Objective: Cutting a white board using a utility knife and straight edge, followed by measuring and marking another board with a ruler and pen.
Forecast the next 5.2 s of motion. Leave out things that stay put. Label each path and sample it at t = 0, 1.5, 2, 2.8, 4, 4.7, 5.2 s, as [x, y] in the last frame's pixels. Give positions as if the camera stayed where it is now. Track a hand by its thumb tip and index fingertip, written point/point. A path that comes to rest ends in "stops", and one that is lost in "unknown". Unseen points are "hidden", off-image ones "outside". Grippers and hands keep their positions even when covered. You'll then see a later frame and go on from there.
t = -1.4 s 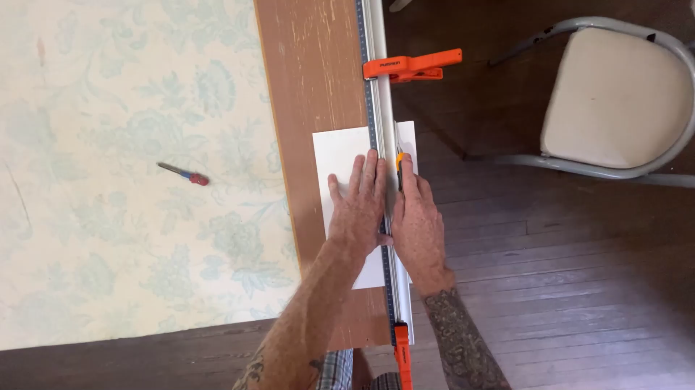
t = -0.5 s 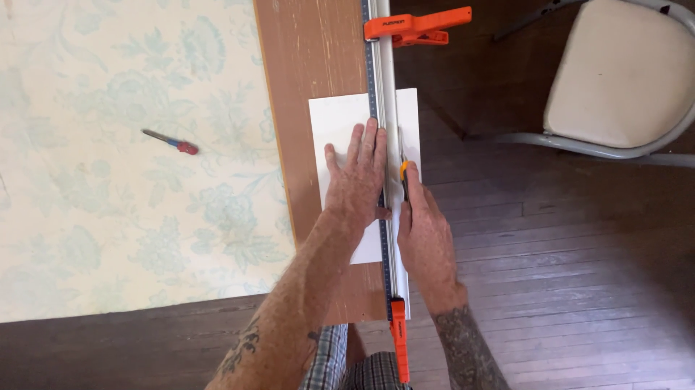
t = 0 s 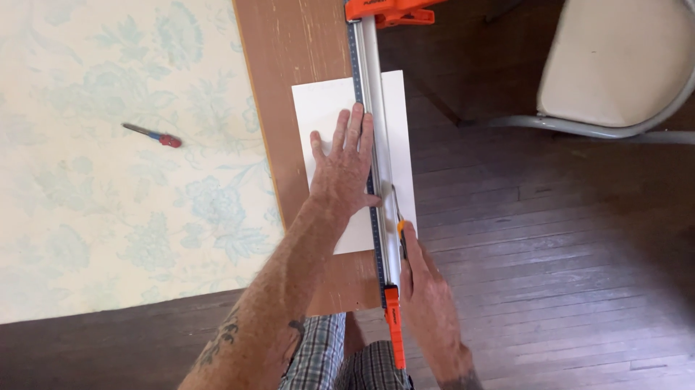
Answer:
yellow and black utility knife: [402, 231] [388, 119] [393, 153] [411, 281] [389, 136] [405, 274] [413, 198]
right hand: [405, 266]/[407, 223] [388, 148]/[393, 102] [395, 183]/[395, 140] [412, 316]/[416, 276] [391, 167]/[392, 124] [409, 309]/[414, 267] [410, 229]/[420, 184]

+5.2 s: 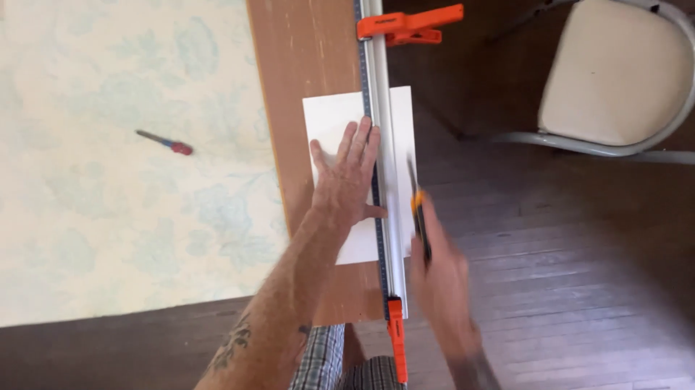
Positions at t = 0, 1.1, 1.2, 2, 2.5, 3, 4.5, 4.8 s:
yellow and black utility knife: [418, 208] [398, 162] [399, 179] [446, 318] [403, 132] [396, 128] [438, 287] [405, 141]
right hand: [415, 238]/[426, 195] [401, 191]/[401, 149] [400, 209]/[399, 166] [448, 350]/[456, 308] [404, 160]/[410, 117] [396, 159]/[400, 116] [437, 320]/[448, 281] [404, 169]/[412, 125]

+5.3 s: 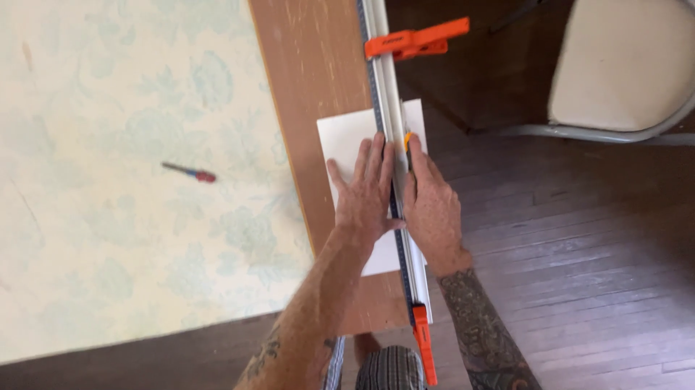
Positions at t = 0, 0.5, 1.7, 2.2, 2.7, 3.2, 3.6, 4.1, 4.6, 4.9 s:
yellow and black utility knife: [407, 145] [410, 166] [475, 221] [445, 180] [444, 183] [443, 172] [437, 159] [437, 157] [413, 141] [415, 137]
left hand: [401, 226]/[393, 146] [401, 226]/[391, 145] [402, 225]/[390, 145] [402, 228]/[391, 146] [405, 228]/[390, 149] [405, 183]/[392, 145] stops
right hand: [410, 176]/[411, 136] [414, 194]/[410, 155] [442, 218]/[449, 208] [410, 182]/[421, 179] [408, 186]/[420, 185] [405, 173]/[418, 168] [401, 172]/[406, 168] [429, 175]/[446, 139] [409, 149]/[412, 113] [405, 152]/[416, 119]

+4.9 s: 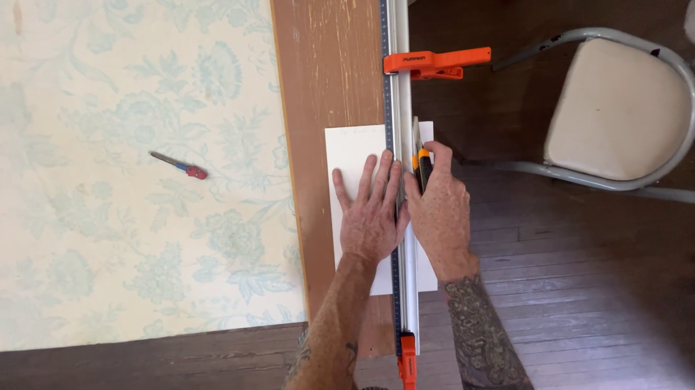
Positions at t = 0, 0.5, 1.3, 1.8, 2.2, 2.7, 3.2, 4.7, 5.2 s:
yellow and black utility knife: [422, 161] [420, 166] [415, 172] [416, 211] [419, 296] [455, 312] [418, 166] [424, 353] [429, 188]
left hand: [406, 202]/[401, 163] [408, 200]/[401, 162] [398, 195]/[399, 162] stops
right hand: [411, 176]/[426, 143] [414, 193]/[426, 153] [412, 200]/[419, 159] [414, 240]/[418, 196] [421, 331]/[426, 285] [457, 348]/[463, 302] [414, 192]/[424, 153] [431, 387]/[431, 341] [425, 213]/[438, 175]

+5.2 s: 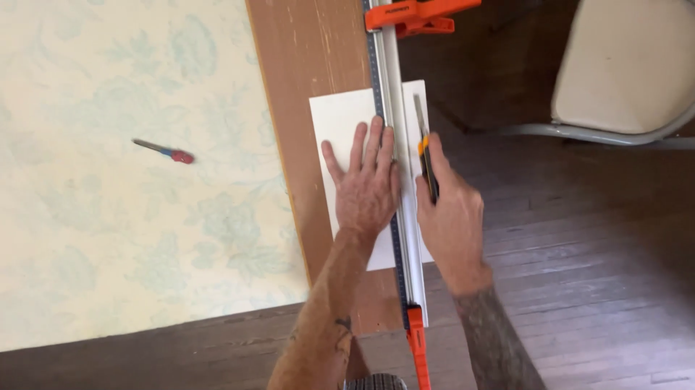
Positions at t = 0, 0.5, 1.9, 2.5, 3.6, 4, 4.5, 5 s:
yellow and black utility knife: [425, 151] [413, 133] [427, 288] [470, 195] [445, 174] [434, 133] [413, 133] [414, 135]
left hand: [394, 163]/[392, 127] [395, 162]/[394, 126] [392, 161]/[388, 126] [395, 166]/[392, 130] [394, 173]/[390, 136] [393, 164]/[391, 128] [396, 168]/[392, 127] [384, 207]/[392, 133]
right hand: [423, 179]/[433, 136] [410, 161]/[419, 118] [430, 320]/[436, 279] [435, 202]/[445, 191] [421, 182]/[428, 179] [431, 161]/[446, 115] [411, 160]/[420, 117] [411, 162]/[418, 119]

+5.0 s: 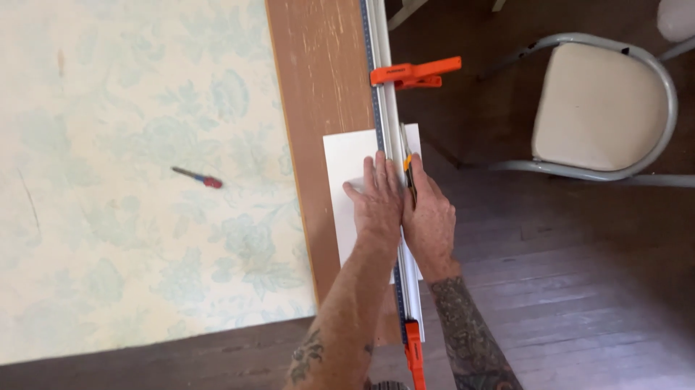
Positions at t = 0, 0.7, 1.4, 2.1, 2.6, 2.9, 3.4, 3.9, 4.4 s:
yellow and black utility knife: [408, 168] [405, 169] [419, 271] [421, 191] [409, 164] [409, 163] [409, 168] [419, 259] [471, 356]
left hand: [383, 230]/[390, 166] [395, 240]/[389, 164] stops
right hand: [407, 191]/[412, 155] [407, 195]/[409, 159] [419, 301]/[424, 261] [419, 215]/[427, 178] [409, 189]/[413, 153] [408, 189]/[413, 153] [410, 194]/[412, 157] [420, 287]/[423, 251] [475, 386]/[474, 349]

